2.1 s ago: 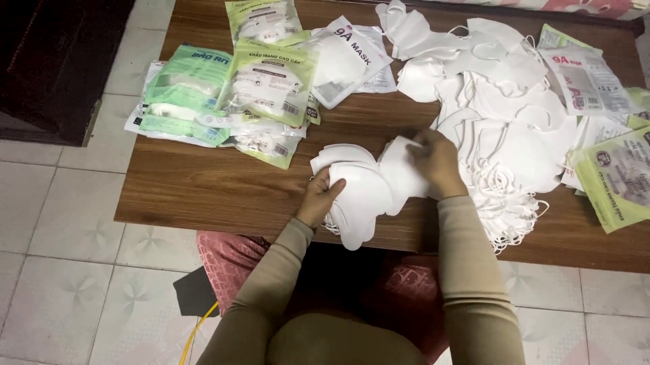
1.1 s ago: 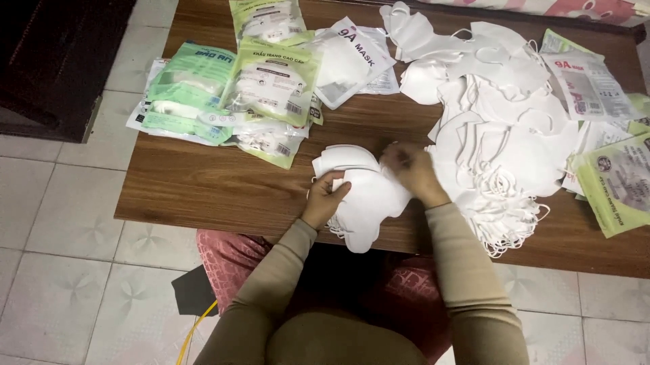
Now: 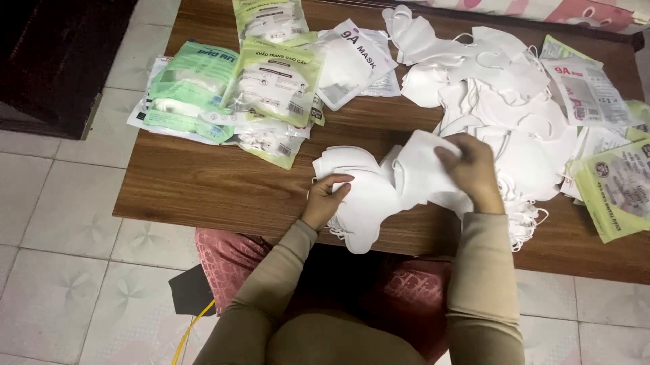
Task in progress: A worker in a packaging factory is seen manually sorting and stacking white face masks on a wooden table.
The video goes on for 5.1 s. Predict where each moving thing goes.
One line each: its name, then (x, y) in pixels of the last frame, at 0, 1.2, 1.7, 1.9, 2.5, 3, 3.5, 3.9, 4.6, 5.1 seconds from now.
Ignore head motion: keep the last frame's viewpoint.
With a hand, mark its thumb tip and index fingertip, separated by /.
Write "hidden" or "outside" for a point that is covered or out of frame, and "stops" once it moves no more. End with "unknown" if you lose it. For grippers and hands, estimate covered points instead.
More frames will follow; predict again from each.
white face mask: (427, 172) (366, 204) (366, 204) (366, 205) hidden hidden hidden hidden hidden hidden
white face mask: hidden (405, 174) (410, 169) (421, 159) (367, 206) (368, 203) (371, 192) (370, 192) hidden hidden
white face mask: hidden hidden hidden hidden (411, 170) (411, 170) (413, 168) (433, 156) (372, 198) (375, 194)
left hand: (350, 183)/(352, 173) (345, 183)/(347, 179) (349, 182)/(347, 166) (350, 183)/(353, 175) (351, 179)/(353, 176) (349, 178)/(351, 176) (351, 168)/(353, 167) stops
right hand: (436, 152)/(441, 142) (404, 165)/(413, 147) (425, 144)/(425, 140) (453, 126)/(452, 124) (369, 172)/(367, 169) (407, 166)/(417, 153) (419, 153)/(424, 146) (466, 129)/(466, 126) (370, 164)/(370, 160) (405, 160)/(414, 145)

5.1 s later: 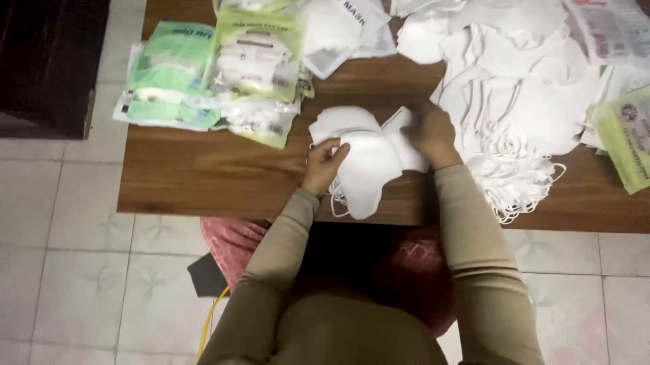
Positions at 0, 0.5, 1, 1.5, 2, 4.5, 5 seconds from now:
white face mask: (402, 140) (410, 140) (415, 139) (404, 169) (369, 176) (376, 176) (380, 176)
left hand: (346, 144)/(347, 141) (344, 145)/(346, 143) (345, 142)/(340, 123) (340, 136)/(349, 137) (348, 146)/(348, 142) (352, 153)/(348, 150) (351, 153)/(348, 148)
right hand: (403, 128)/(412, 109) (418, 122)/(419, 114) (425, 111)/(426, 107) (402, 119)/(398, 116) (397, 125)/(403, 111) unknown

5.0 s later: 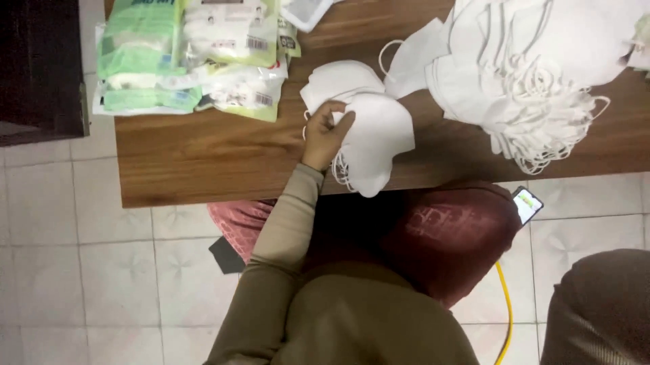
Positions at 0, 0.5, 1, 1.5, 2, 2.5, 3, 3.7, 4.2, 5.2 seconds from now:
white face mask: (414, 61) (414, 61) (407, 55) (405, 62) (362, 131) (340, 128) (281, 140) (347, 123) (332, 133) hidden
thick stack of white face masks: (360, 118) (361, 114) (359, 115) (355, 117) (355, 117) (343, 122) (340, 124) (447, 61) stops
white face mask: hidden hidden hidden hidden hidden hidden hidden (453, 75) (380, 119) (360, 125)
white face mask: hidden hidden hidden hidden hidden hidden hidden hidden (454, 67) (445, 81)
left hand: (350, 113)/(346, 108) (350, 111)/(345, 108) (343, 109)/(339, 106) (346, 109)/(351, 98) (346, 104)/(349, 104) (311, 106)/(315, 101) (250, 129)/(257, 128) (330, 105)/(333, 97) (326, 104)/(339, 99) (327, 105)/(339, 102)

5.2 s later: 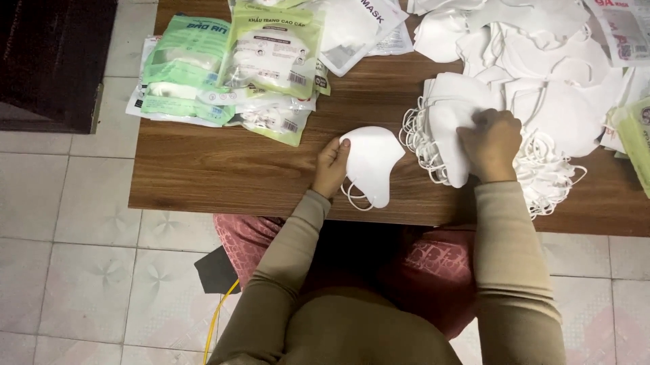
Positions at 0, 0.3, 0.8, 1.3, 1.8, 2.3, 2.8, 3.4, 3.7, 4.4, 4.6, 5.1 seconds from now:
white face mask: (451, 136) (429, 138) (380, 158) (371, 166) (375, 166) (378, 166) hidden hidden hidden hidden hidden hidden
white face mask: hidden hidden (464, 131) (464, 131) (456, 136) (450, 129) (378, 165) (370, 165) (371, 162) (371, 166) (377, 168) (379, 165)
left hand: (345, 140)/(356, 140) (346, 141)/(356, 140) (346, 139)/(355, 135) (342, 137)/(357, 136) (350, 142)/(353, 136) (352, 143)/(355, 133) (352, 142)/(361, 141) (342, 140)/(354, 142) (339, 138)/(352, 140) (355, 147)/(344, 122) (357, 148)/(348, 127) (357, 145)/(361, 135)
right hand: (462, 131)/(478, 119) (438, 127)/(451, 117) (381, 149)/(390, 141) (376, 149)/(384, 138) (465, 133)/(488, 115) (462, 113)/(471, 108) (387, 142)/(393, 135) (389, 141)/(391, 132) (399, 150)/(405, 129) (389, 151)/(391, 140) (440, 122)/(444, 111) (481, 128)/(492, 112)

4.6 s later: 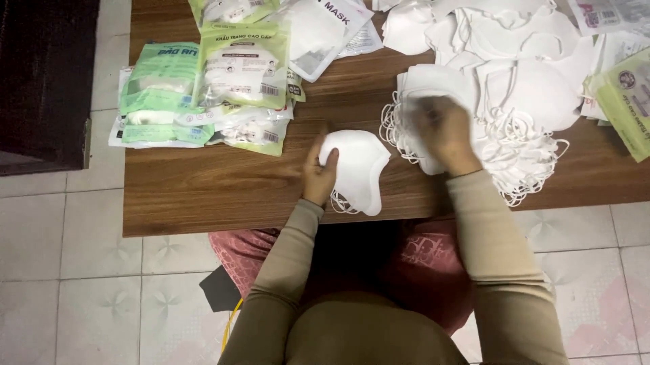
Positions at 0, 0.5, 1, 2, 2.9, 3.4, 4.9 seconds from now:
white face mask: (437, 120) (433, 125) (361, 159) (359, 162) (365, 156) hidden hidden
white face mask: hidden hidden (445, 118) (433, 110) (450, 113) (411, 152) (312, 154)
small stack of white face masks: (356, 170) (359, 168) (358, 166) (349, 165) (354, 159) (371, 169) (353, 159)
left hand: (336, 150)/(325, 130) (337, 147)/(339, 137) (330, 141)/(338, 137) (335, 143)/(337, 139) (343, 133)/(341, 124) (350, 127)/(355, 125) (292, 145)/(299, 135)
right hand: (414, 114)/(417, 103) (457, 114)/(465, 97) (375, 132)/(382, 123) (418, 112)/(446, 101) (449, 97)/(453, 85) (393, 124)/(396, 106) (362, 150)/(373, 133)

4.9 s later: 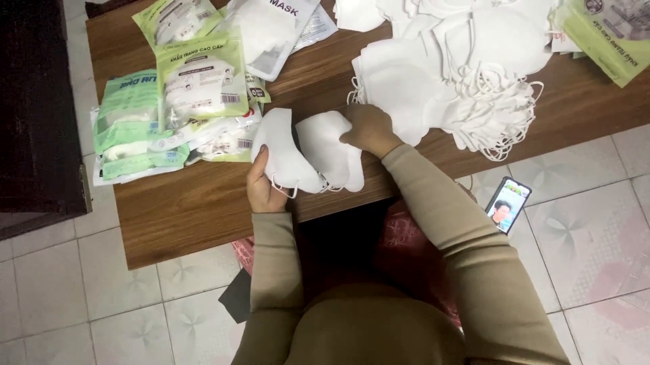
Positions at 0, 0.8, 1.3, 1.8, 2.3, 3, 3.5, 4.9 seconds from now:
white face mask: (281, 152) (329, 151) hidden hidden hidden hidden hidden hidden
small stack of white face masks: (331, 148) (393, 92) hidden hidden hidden hidden hidden hidden
white face mask: hidden (397, 98) (336, 120) (338, 147) (335, 147) hidden hidden hidden
white face mask: hidden hidden hidden (408, 88) (389, 96) (350, 133) (340, 146) (342, 159)
white face mask: hidden hidden hidden hidden hidden (432, 83) (432, 83) (362, 117)
left hand: (264, 147)/(270, 136) (314, 147)/(281, 128) (301, 118)/(320, 112) (319, 140)/(313, 128) (316, 141)/(314, 134) (307, 131)/(327, 130) (311, 137)/(311, 131) (294, 134)/(319, 130)
right hand: (337, 137)/(346, 118) (406, 88)/(428, 76) (354, 94)/(358, 79) (341, 108)/(347, 103) (393, 88)/(417, 75) (349, 103)/(356, 93) (380, 77)/(384, 70) (352, 89)/(354, 89)

